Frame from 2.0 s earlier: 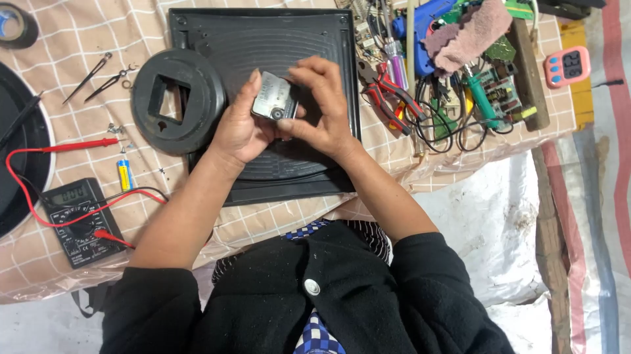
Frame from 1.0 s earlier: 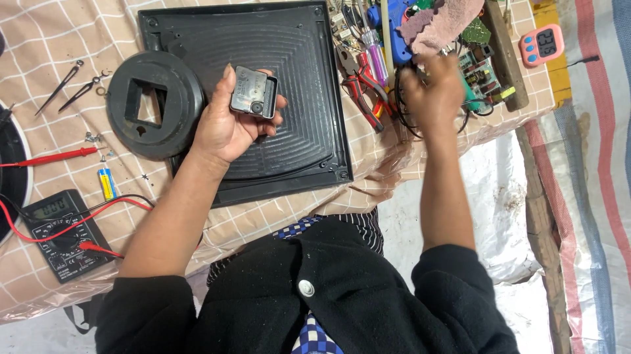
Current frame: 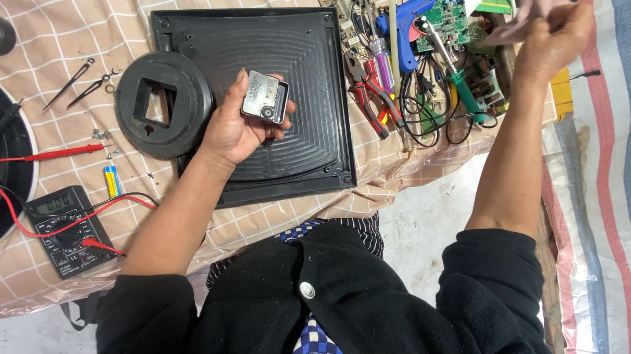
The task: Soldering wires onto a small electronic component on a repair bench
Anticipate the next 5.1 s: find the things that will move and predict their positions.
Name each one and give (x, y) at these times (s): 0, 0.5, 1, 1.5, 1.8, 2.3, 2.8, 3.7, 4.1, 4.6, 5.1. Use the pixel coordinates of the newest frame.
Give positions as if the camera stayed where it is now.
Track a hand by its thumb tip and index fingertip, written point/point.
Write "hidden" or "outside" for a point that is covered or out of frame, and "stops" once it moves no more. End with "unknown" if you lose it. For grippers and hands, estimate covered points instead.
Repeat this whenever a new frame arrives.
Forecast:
pink cloth: (523, 22) (488, 41) stops
green-handled soldering iron: (458, 81) (458, 81) (454, 79) (501, 44) hidden (576, 45) hidden (430, 90) (427, 85) (429, 94) (433, 104)
right hand: (539, 19)/(550, 18) (466, 71)/(466, 59) (465, 95)/(466, 90) (513, 58)/(517, 49) (522, 39)/(534, 37) (596, 51)/(573, 18) (449, 101)/(459, 64) (454, 115)/(459, 88) (455, 114)/(456, 86) (454, 115)/(454, 88) (454, 113)/(459, 87)

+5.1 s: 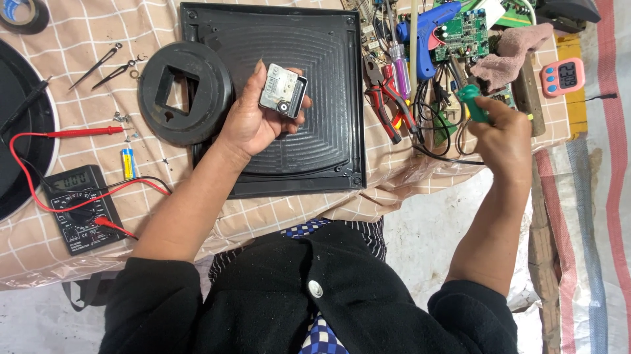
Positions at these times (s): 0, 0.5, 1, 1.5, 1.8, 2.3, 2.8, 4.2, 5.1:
green-handled soldering iron: (469, 94) (400, 131) (367, 134) (366, 135) (365, 138) (365, 140) (364, 140) (470, 89) (463, 93)
left hand: (260, 66)/(300, 74) (261, 67)/(300, 76) (265, 70)/(300, 76) (267, 72)/(303, 77) (269, 73)/(303, 78) (271, 76)/(305, 79) (272, 75)/(305, 80) (267, 69)/(299, 76) (264, 68)/(298, 75)
right hand: (470, 123)/(476, 98) (423, 170)/(421, 133) (394, 166)/(385, 136) (383, 164)/(375, 134) (380, 167)/(374, 137) (379, 168)/(372, 137) (378, 168)/(371, 139) (473, 115)/(480, 87) (463, 121)/(469, 91)

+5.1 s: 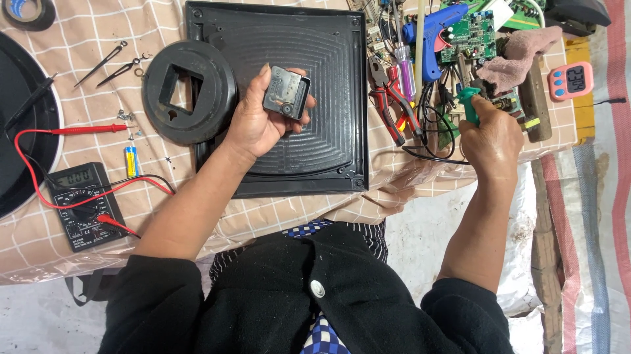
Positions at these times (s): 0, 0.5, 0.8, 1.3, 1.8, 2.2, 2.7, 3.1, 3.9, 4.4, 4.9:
small square clock movement: (287, 93) (285, 92) (284, 92) (279, 96) (284, 104) (290, 112) (289, 112) (289, 113) (289, 114) (290, 113) (285, 96)
green-handled soldering iron: (468, 96) (466, 97) (466, 96) (437, 129) (370, 154) (361, 156) (359, 157) (358, 158) (358, 157) (358, 158) (390, 144)
left hand: (267, 69)/(302, 76) (265, 68)/(302, 75) (265, 67)/(302, 75) (263, 69)/(303, 83) (275, 75)/(309, 96) (284, 85)/(313, 104) (285, 87)/(312, 98) (285, 88)/(311, 99) (286, 88)/(311, 100) (286, 89)/(311, 100) (269, 69)/(299, 77)
right hand: (467, 125)/(475, 94) (466, 126)/(472, 96) (466, 126)/(472, 97) (455, 171)/(457, 133) (400, 180)/(383, 151) (392, 179)/(373, 152) (386, 178)/(370, 154) (385, 178)/(368, 154) (384, 177)/(367, 155) (382, 179)/(366, 155) (413, 174)/(402, 142)

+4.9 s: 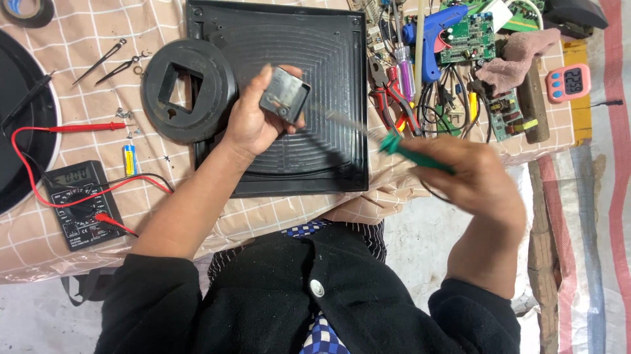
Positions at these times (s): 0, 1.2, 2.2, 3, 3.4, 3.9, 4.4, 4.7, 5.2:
green-handled soldering iron: (390, 144) (469, 87) (466, 88) (466, 88) (465, 88) (477, 90) (369, 137) stops
right hand: (413, 174)/(402, 142) (475, 112)/(477, 86) (468, 112)/(474, 87) (466, 112)/(474, 86) (466, 114)/(472, 88) (478, 117)/(490, 90) (387, 170)/(384, 136) (382, 167)/(380, 135) (381, 165)/(375, 138)

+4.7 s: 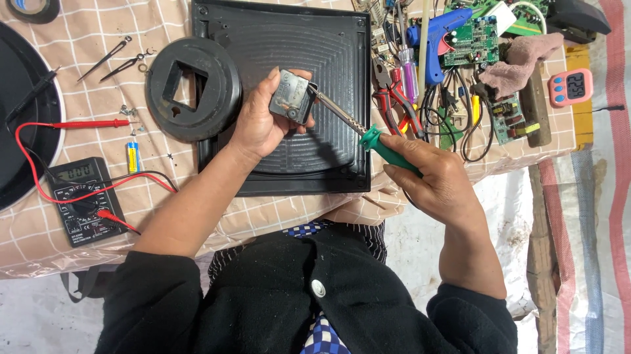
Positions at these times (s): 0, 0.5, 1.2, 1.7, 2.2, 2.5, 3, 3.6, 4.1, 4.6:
green-handled soldering iron: (371, 139) (369, 140) (368, 141) (360, 160) (360, 160) (360, 160) (368, 154) (481, 104) (474, 97) (470, 99)
left hand: (277, 72)/(308, 77) (282, 75)/(310, 75) (282, 78)/(308, 75) (275, 74)/(304, 73) (276, 74)/(305, 74) (276, 75)/(306, 75) (275, 74)/(303, 72) (265, 68)/(296, 64) stops
right hand: (386, 169)/(385, 137) (386, 167)/(380, 140) (384, 170)/(377, 142) (381, 187)/(372, 158) (380, 187)/(371, 158) (381, 187)/(370, 158) (388, 185)/(382, 152) (480, 127)/(491, 105) (477, 121)/(483, 99) (471, 124)/(478, 100)

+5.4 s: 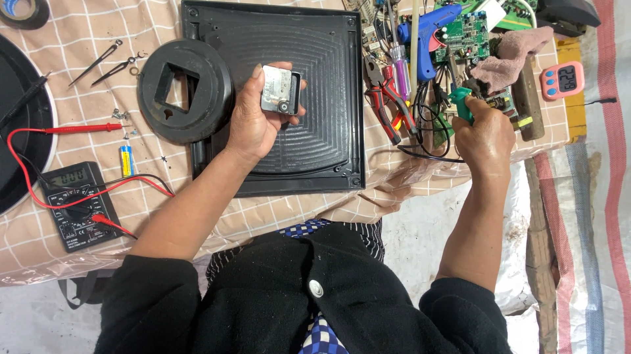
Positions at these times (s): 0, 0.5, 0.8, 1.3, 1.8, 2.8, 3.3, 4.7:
small square clock movement: (281, 90) (281, 91) (281, 91) (277, 93) (281, 97) (283, 96) (281, 95) (284, 104)
green-handled soldering iron: (459, 96) (459, 97) (460, 96) (424, 127) (359, 137) (357, 141) (352, 155) (360, 147)
left hand: (260, 70)/(289, 67) (261, 70)/(292, 67) (260, 69)/(292, 68) (259, 69)/(292, 72) (263, 73)/(295, 76) (267, 75)/(297, 76) (263, 72)/(294, 74) (271, 80)/(298, 82)
right hand: (458, 120)/(467, 96) (458, 121)/(468, 96) (456, 119)/(469, 96) (433, 164)/(439, 131) (377, 168)/(374, 136) (374, 172)/(369, 141) (372, 183)/(364, 154) (409, 171)/(409, 150)

